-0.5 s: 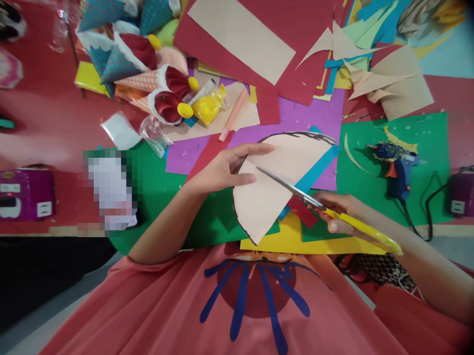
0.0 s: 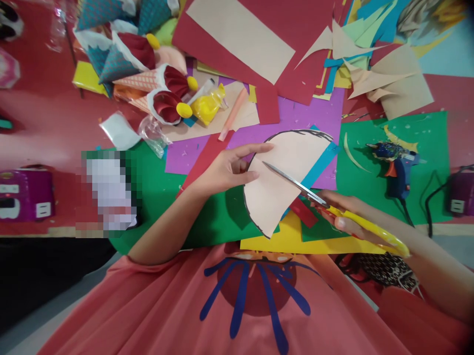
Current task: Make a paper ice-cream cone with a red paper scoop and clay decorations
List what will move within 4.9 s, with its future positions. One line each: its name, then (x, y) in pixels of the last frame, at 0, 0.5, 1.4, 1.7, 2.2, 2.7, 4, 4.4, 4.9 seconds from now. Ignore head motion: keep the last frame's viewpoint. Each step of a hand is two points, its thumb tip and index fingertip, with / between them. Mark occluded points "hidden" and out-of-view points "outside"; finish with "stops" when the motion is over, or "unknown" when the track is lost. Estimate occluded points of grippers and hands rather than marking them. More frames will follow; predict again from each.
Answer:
scissors with yellow and red handles: (322, 206) (324, 205) (319, 204) (319, 204) (326, 190) (291, 95) (291, 91) stops
beige quarter-circle paper piece: (298, 154) (297, 157) (297, 160) (297, 161) (286, 117) (259, 110) (263, 120) (266, 120) (292, 137)
beige quarter-circle paper piece: (267, 202) (268, 205) (269, 205) (269, 207) (261, 179) (240, 165) (245, 167) (246, 170) (273, 185)
small red paper strip: (304, 213) (304, 213) (304, 213) (304, 213) (304, 213) (304, 213) (304, 213) (300, 212) (321, 128)
blue hot glue gun: (398, 168) (398, 168) (398, 168) (398, 168) (398, 168) (398, 168) (410, 153) stops
left hand: (264, 177)/(271, 148) (264, 180)/(272, 151) (266, 182)/(275, 153) (267, 182)/(277, 156) (249, 160)/(248, 127) (225, 139)/(219, 118) (239, 148)/(233, 120) (238, 146)/(233, 121) (261, 163)/(263, 137)

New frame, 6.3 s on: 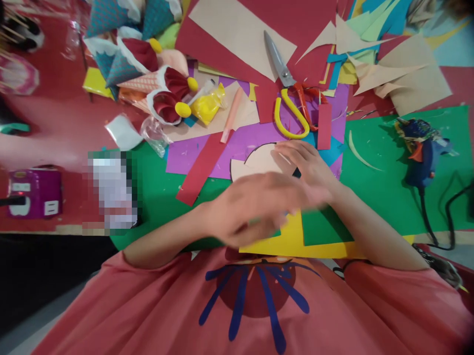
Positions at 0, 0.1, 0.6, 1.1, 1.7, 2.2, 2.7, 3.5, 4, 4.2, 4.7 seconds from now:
beige quarter-circle paper piece: (267, 159) (267, 159) (266, 161) (276, 160) (266, 148) (266, 148) (266, 148) (268, 158) (295, 144) (289, 140) (270, 160)
beige quarter-circle paper piece: (239, 171) (239, 171) (239, 171) (239, 171) (239, 188) (244, 200) (244, 200) (244, 199) (218, 176) (196, 174) (196, 174)
orange marker pen: (233, 112) (233, 112) (233, 112) (233, 112) (233, 112) (289, 152) (298, 170) (290, 167) (340, 145) (324, 142) (333, 145)
translucent pink marker cap: (225, 136) (225, 136) (225, 136) (225, 136) (225, 136) (257, 169) (270, 174) (205, 135) stops
right hand: (275, 177)/(273, 150) (275, 177)/(273, 150) (273, 181)/(272, 150) (273, 179)/(269, 151) (258, 210)/(248, 200) (268, 193)/(264, 168) (279, 173)/(270, 174) (274, 175)/(269, 165) (314, 144)/(320, 132) (298, 154)/(310, 129) (321, 132)/(306, 136)

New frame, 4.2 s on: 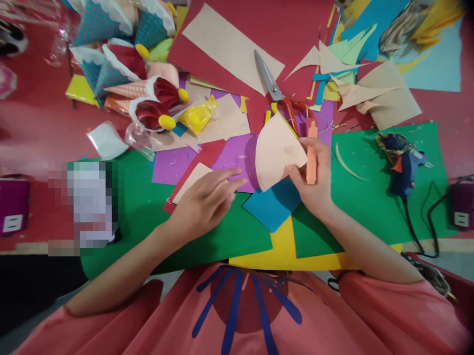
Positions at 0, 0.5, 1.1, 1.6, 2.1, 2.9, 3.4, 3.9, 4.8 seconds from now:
beige quarter-circle paper piece: (278, 152) (260, 171) (253, 182) (255, 181) (255, 181) (256, 180) (254, 177) stops
orange marker pen: (312, 154) (320, 157) (308, 160) (304, 158) (301, 158) (303, 159) (301, 160) stops
left hand: (232, 193)/(248, 180) (256, 185)/(258, 176) (256, 188)/(267, 173) (258, 188)/(272, 174) (258, 188)/(269, 172) (258, 189)/(269, 171) (256, 186)/(267, 166) (258, 188)/(263, 164) (258, 189)/(263, 162)
right hand: (287, 164)/(298, 141) (307, 145)/(294, 147) (281, 153)/(282, 159) (280, 151)/(282, 161) (278, 151)/(280, 161) (276, 155)/(286, 167) (276, 154)/(279, 164) (278, 158)/(283, 168) (278, 162)/(285, 172)

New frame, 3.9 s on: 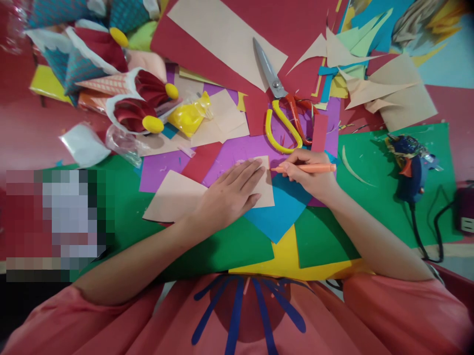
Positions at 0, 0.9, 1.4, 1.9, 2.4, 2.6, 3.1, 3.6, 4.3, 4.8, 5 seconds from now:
orange marker pen: (306, 169) (306, 170) (305, 172) (304, 174) (308, 173) (303, 174) (310, 175) (303, 177) (306, 176) (304, 180) (305, 181)
left hand: (259, 195)/(264, 168) (258, 195)/(264, 167) (257, 192)/(261, 163) (257, 191)/(260, 164) (257, 192)/(261, 164) (257, 191)/(260, 164) (257, 192)/(260, 164) (254, 188)/(257, 160) stops
right hand: (281, 164)/(286, 175) (280, 168)/(288, 178) (279, 168)/(284, 178) (278, 170)/(284, 180) (282, 166)/(286, 177) (278, 168)/(281, 178) (283, 171)/(291, 183) (278, 171)/(282, 182) (279, 173)/(287, 184) (280, 180)/(292, 191) (279, 182)/(291, 194)

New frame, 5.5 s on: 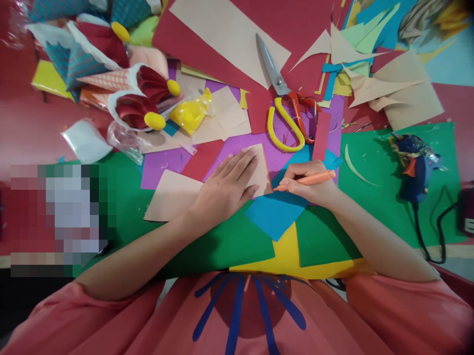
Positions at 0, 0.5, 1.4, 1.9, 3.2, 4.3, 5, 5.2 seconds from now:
beige quarter-circle paper piece: (252, 174) (252, 174) (263, 189) (263, 189) (263, 189) (264, 184) stops
orange marker pen: (306, 180) (316, 167) (311, 165) (312, 166) (311, 168) (317, 165) (313, 167) (314, 167)
left hand: (256, 186)/(261, 157) (254, 187)/(260, 159) (259, 201)/(274, 180) (260, 200)/(272, 180) (261, 200)/(272, 179) (259, 196)/(273, 176) stops
right hand: (282, 182)/(296, 191) (291, 163)/(297, 173) (285, 156)/(286, 167) (285, 158)/(287, 169) (286, 163)/(290, 176) (286, 155)/(288, 167) (283, 159)/(292, 174) (282, 161)/(297, 177)

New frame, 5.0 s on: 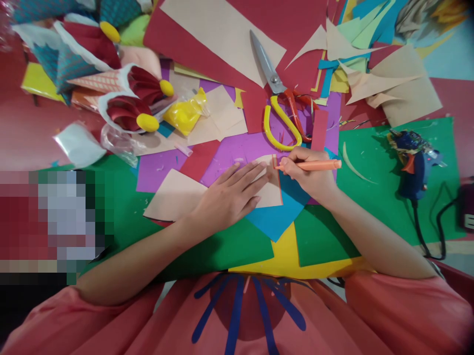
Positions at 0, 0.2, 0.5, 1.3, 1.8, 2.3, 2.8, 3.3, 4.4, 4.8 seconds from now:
right hand: (279, 159)/(289, 173) (279, 161)/(294, 176) (285, 158)/(295, 173) (276, 160)/(286, 174) (277, 159)/(287, 173) (276, 160)/(287, 175) (284, 160)/(291, 176) (278, 166)/(289, 180) (278, 168)/(290, 182) (284, 169)/(293, 181)

